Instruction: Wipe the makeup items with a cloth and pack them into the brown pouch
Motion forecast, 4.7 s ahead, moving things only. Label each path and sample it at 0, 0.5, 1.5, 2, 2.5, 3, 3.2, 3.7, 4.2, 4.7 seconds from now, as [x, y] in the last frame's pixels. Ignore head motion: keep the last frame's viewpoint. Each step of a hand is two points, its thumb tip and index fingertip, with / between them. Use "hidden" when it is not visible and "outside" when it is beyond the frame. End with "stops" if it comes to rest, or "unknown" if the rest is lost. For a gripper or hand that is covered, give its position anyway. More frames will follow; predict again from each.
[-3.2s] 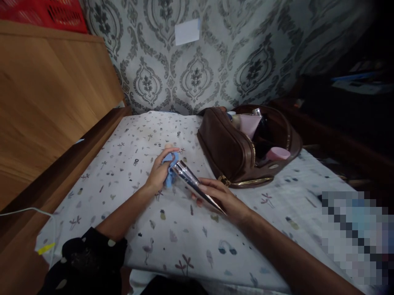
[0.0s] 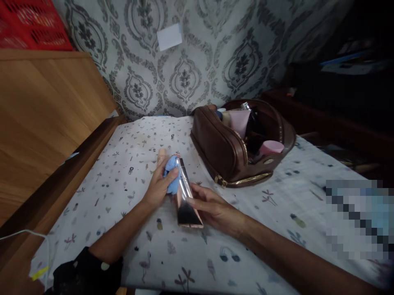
light blue cloth: [172, 174] [180, 179] [177, 187] [180, 170] [178, 193] [170, 190] [196, 208] [178, 198] [197, 203] [191, 198]
metallic rose-gold tube with silver cap: [186, 197] [183, 214] [181, 198] [184, 195] [186, 196] [181, 198] [183, 198] [188, 198] [166, 186] [199, 195]
left hand: [180, 167]/[179, 158] [185, 172]/[188, 179] [185, 191]/[172, 194] [180, 176]/[181, 175] [178, 200]/[183, 187] [170, 191]/[177, 185] [189, 207]/[199, 192] [170, 195]/[180, 185] [190, 205]/[204, 192] [187, 198]/[195, 182]
right hand: [187, 201]/[176, 189] [182, 205]/[179, 206] [194, 180]/[193, 174] [197, 201]/[199, 192] [198, 204]/[198, 194] [197, 207]/[192, 189] [198, 205]/[194, 192] [197, 204]/[196, 193] [198, 202]/[200, 195] [201, 193]/[207, 200]

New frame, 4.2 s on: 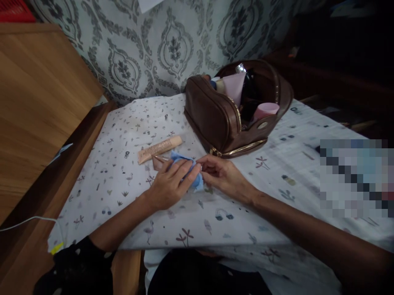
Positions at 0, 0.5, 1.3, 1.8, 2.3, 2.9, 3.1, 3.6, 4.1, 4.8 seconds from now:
light blue cloth: [193, 175] [187, 172] [183, 173] [188, 172] [187, 173] [179, 172] [173, 167] [186, 168] [203, 164] [230, 93]
metallic rose-gold tube with silver cap: [161, 163] [194, 167] [191, 164] [195, 165] [195, 166] [192, 167] [190, 165] [200, 165] [226, 164] [370, 117]
left hand: [186, 177]/[199, 164] [183, 172]/[189, 156] [181, 166]/[184, 157] [190, 174]/[189, 156] [190, 177]/[188, 160] [185, 178]/[184, 163] [184, 174]/[177, 170] [190, 174]/[192, 160] [206, 168]/[215, 157] [247, 79]/[241, 82]
right hand: [193, 173]/[195, 168] [194, 163]/[203, 171] [197, 167]/[197, 159] [198, 162]/[198, 162] [197, 167]/[195, 160] [208, 156]/[198, 154] [208, 161]/[201, 154] [208, 158]/[209, 158] [245, 173]/[238, 159] outside

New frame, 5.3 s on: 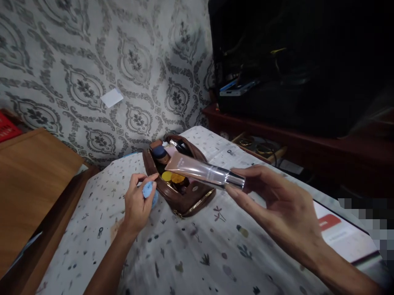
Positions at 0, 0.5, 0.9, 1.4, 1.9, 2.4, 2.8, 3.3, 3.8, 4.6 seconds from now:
light blue cloth: [149, 191] [148, 194] [148, 193] [149, 194] [148, 193] [148, 193] [148, 194] [148, 193] [137, 195] [131, 217]
metallic rose-gold tube with silver cap: [203, 172] [181, 162] [156, 152] [160, 166] [157, 155] [166, 172] [169, 177] [172, 180] stops
peach cosmetic tube: [117, 228] [117, 228] [117, 228] [117, 228] [117, 228] [117, 228] [117, 228] [117, 228] [117, 228] [136, 210]
left hand: [153, 182]/[157, 173] [151, 186]/[156, 175] [152, 186]/[156, 175] [152, 187]/[155, 175] [152, 186]/[155, 175] [151, 187]/[155, 175] [152, 187]/[156, 176] [152, 187]/[155, 175] [137, 187]/[140, 175] [136, 219]/[136, 210]
right hand: [226, 183]/[231, 176] [202, 163]/[205, 151] [159, 138]/[163, 133] [146, 153]/[149, 152] [155, 159]/[157, 148] [158, 170]/[162, 164] [160, 167]/[163, 166] [170, 168]/[166, 164] [168, 153]/[170, 162] [135, 217]/[140, 212]

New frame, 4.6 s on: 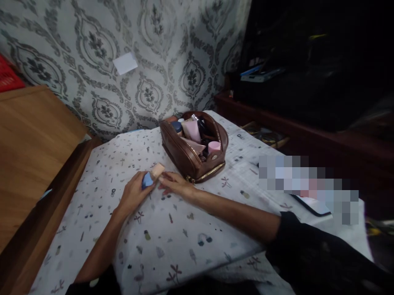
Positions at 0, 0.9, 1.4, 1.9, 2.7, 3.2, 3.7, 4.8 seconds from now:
light blue cloth: [147, 180] [150, 185] [145, 190] [146, 188] [143, 189] [142, 189] [142, 189] [139, 191]
peach cosmetic tube: [156, 172] [177, 206] [171, 202] [171, 199] [168, 199] [169, 201] [165, 205] [160, 206]
left hand: [153, 182]/[151, 175] [152, 176]/[158, 182] [144, 171]/[150, 185] [146, 173]/[152, 182] [148, 181]/[155, 175] [142, 177]/[152, 173] [143, 175]/[151, 178] [140, 171]/[145, 182]
right hand: [154, 179]/[154, 177] [158, 182]/[158, 198] [155, 196]/[160, 194] [158, 188]/[160, 188] [157, 197]/[161, 188] [157, 194]/[156, 193] [157, 194]/[158, 193] [155, 202]/[151, 192]

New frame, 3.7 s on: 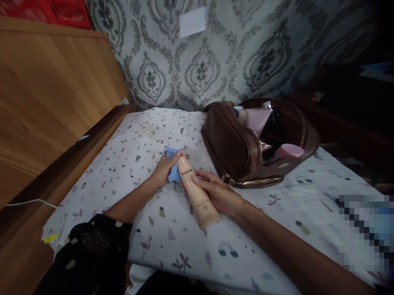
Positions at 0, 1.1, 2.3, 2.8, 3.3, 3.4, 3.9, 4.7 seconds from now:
light blue cloth: [172, 166] [168, 166] [179, 171] [181, 171] [177, 157] [177, 157] [180, 182] [168, 179]
peach cosmetic tube: [197, 193] [191, 191] [189, 186] [184, 189] [177, 181] [179, 181] [192, 178] [184, 178]
left hand: [181, 151]/[183, 158] [177, 146]/[176, 161] [183, 153]/[193, 162] [197, 164]/[194, 176] [186, 158]/[181, 160] [187, 157]/[186, 151] [190, 185]/[188, 163] [176, 187]/[177, 175]
right hand: [191, 177]/[188, 177] [187, 185]/[180, 173] [192, 179]/[189, 168] [198, 170]/[197, 160] [193, 174]/[195, 171] [193, 174]/[193, 171] [193, 174]/[193, 172] [193, 178]/[191, 169]

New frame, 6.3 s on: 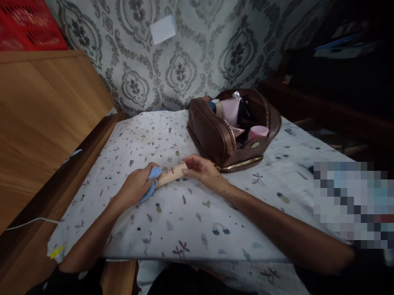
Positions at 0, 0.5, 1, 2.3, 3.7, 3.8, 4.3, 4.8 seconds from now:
light blue cloth: [152, 179] [176, 161] [160, 178] [154, 181] [218, 90] [214, 88] [194, 95] [177, 112]
peach cosmetic tube: [167, 175] [179, 174] [173, 175] [169, 178] [258, 103] [252, 101] [232, 100] [225, 111]
left hand: [154, 172]/[158, 172] [180, 155]/[174, 141] [162, 158]/[166, 164] [150, 178]/[160, 170] [209, 95]/[226, 84] [206, 94]/[221, 83] [191, 100]/[193, 91] [175, 111]/[173, 111]
right hand: [181, 172]/[181, 164] [181, 174]/[181, 167] [181, 174]/[180, 165] [178, 181]/[174, 171] [262, 115]/[263, 115] [256, 113]/[258, 107] [241, 112]/[241, 104] [235, 121]/[234, 122]

